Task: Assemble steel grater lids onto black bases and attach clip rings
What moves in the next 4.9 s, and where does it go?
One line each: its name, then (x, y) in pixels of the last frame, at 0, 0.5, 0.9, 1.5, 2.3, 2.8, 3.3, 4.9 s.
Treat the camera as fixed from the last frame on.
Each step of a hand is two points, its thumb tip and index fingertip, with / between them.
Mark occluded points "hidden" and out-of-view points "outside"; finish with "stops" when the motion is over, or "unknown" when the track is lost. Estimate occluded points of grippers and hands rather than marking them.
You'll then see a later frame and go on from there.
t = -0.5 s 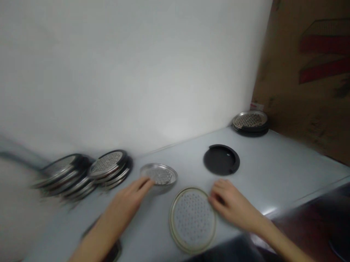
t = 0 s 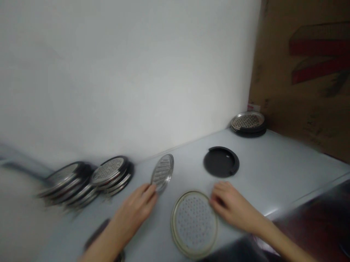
perforated steel lid: (162, 173) (171, 172) (164, 173) (190, 205) (194, 220) (197, 221) (214, 209) hidden
green-printed tin tray with grey insert: (194, 223) (194, 223) (194, 223) (194, 223) hidden hidden (205, 218) (196, 204)
left hand: (145, 198)/(157, 197) (150, 195)/(163, 191) (151, 190)/(157, 184) (171, 200)/(171, 195) (186, 247)/(176, 209) unknown
right hand: (211, 199)/(216, 207) (211, 199)/(217, 208) (211, 199)/(216, 208) (212, 198)/(216, 207) (214, 254)/(201, 199) (216, 239)/(204, 214) (228, 215)/(223, 208) (209, 186)/(209, 178)

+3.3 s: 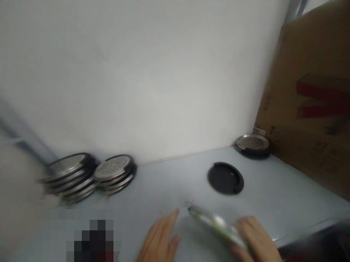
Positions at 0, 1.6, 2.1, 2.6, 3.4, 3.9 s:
perforated steel lid: (218, 226) hidden (214, 180) (218, 181) (218, 184) hidden
green-printed tin tray with grey insert: (217, 230) (208, 215) hidden hidden hidden hidden
black plastic base: (225, 178) (225, 178) (225, 178) (230, 171) (226, 181) (212, 194)
left hand: (173, 230)/(178, 207) (178, 228)/(183, 220) unknown
right hand: (234, 233)/(228, 226) (215, 200)/(215, 192) (213, 192)/(203, 187) (235, 169)/(233, 163) (233, 171)/(229, 172) (214, 158)/(212, 170)

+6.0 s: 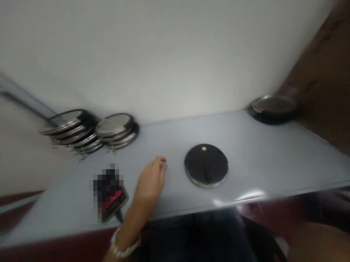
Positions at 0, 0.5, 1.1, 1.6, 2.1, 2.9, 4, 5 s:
small metal ring: (163, 164) (172, 169) (190, 178) (193, 180) (197, 181) (191, 186) (196, 187) (197, 187)
small metal clip: hidden hidden (192, 178) (195, 180) (199, 181) (193, 185) (199, 181) hidden
left hand: (166, 166)/(168, 164) (165, 171)/(165, 170) (190, 179)/(192, 179) (192, 181)/(194, 183) (198, 181)/(198, 181) (193, 183)/(191, 183) (195, 191)/(200, 196) (194, 190)/(199, 192)

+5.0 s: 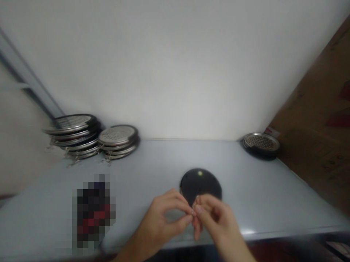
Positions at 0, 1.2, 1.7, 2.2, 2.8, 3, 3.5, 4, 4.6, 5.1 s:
small metal ring: (194, 212) (191, 207) (188, 207) (192, 207) (185, 206) (190, 212) (191, 210) (191, 207) (193, 205) (201, 209)
small metal clip: hidden (193, 200) (190, 208) (193, 204) (187, 207) (191, 210) (193, 208) (195, 205) (197, 202) (205, 209)
left hand: (190, 215)/(196, 218) (184, 205)/(188, 212) (182, 204)/(185, 212) (192, 211)/(193, 216) (190, 214)/(189, 203) (193, 219)/(198, 215) (193, 221)/(195, 214) (193, 215)/(197, 207) (190, 202)/(194, 207) (196, 208)/(200, 212)
right hand: (193, 203)/(194, 215) (197, 208)/(190, 197) (197, 215)/(185, 212) (198, 204)/(193, 208) (196, 213)/(189, 217) (196, 212)/(192, 223) (198, 210)/(192, 214) (197, 210)/(190, 216) (196, 208)/(193, 203) (205, 211)/(202, 212)

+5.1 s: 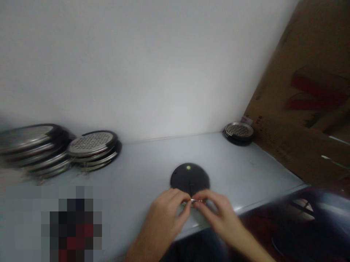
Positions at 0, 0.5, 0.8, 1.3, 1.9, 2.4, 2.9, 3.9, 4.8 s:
perforated steel lid: hidden hidden hidden hidden hidden hidden (184, 177) (186, 180) (165, 169)
black plastic base: (190, 181) (190, 181) (190, 181) (190, 181) (190, 181) (191, 177) (193, 178) (192, 180) (173, 168)
left hand: (186, 202)/(190, 205) (188, 202)/(195, 204) (188, 200)/(194, 207) (187, 200)/(192, 207) (190, 202)/(197, 188) (186, 195)/(194, 182) (173, 172)/(168, 171) (178, 195)/(172, 179) (166, 185)/(169, 169)
right hand: (195, 202)/(192, 204) (203, 200)/(197, 202) (203, 200)/(195, 202) (203, 204)/(192, 202) (207, 201)/(198, 200) (199, 196)/(202, 204) (197, 175)/(200, 162) (202, 175)/(195, 164) (198, 176)/(194, 168)

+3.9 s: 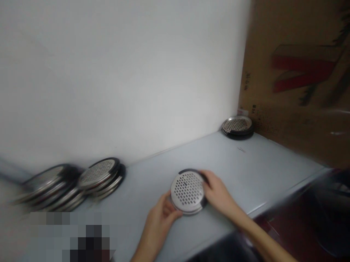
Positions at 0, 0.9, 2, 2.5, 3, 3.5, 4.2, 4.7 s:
perforated steel lid: (188, 191) (168, 183) (139, 171) stops
black plastic base: (196, 189) (175, 181) (145, 167) stops
perforated steel lid: (237, 124) (237, 124) (235, 124) (227, 130) (182, 202) (168, 202) (167, 206) (177, 206)
black plastic base: (239, 132) (239, 132) (238, 132) (232, 136) (190, 208) (186, 204) (202, 176) (190, 181)
plain steel tray: hidden hidden hidden hidden hidden hidden (169, 203) (178, 205)
left hand: (183, 209)/(176, 192) (172, 199)/(172, 182) (138, 210)/(135, 193) unknown
right hand: (205, 182)/(197, 172) (201, 184)/(196, 176) (241, 134)/(241, 127) (236, 142)/(234, 137) (213, 211)/(199, 199) (199, 196)/(193, 182) (217, 169)/(214, 161) (194, 197)/(188, 194)

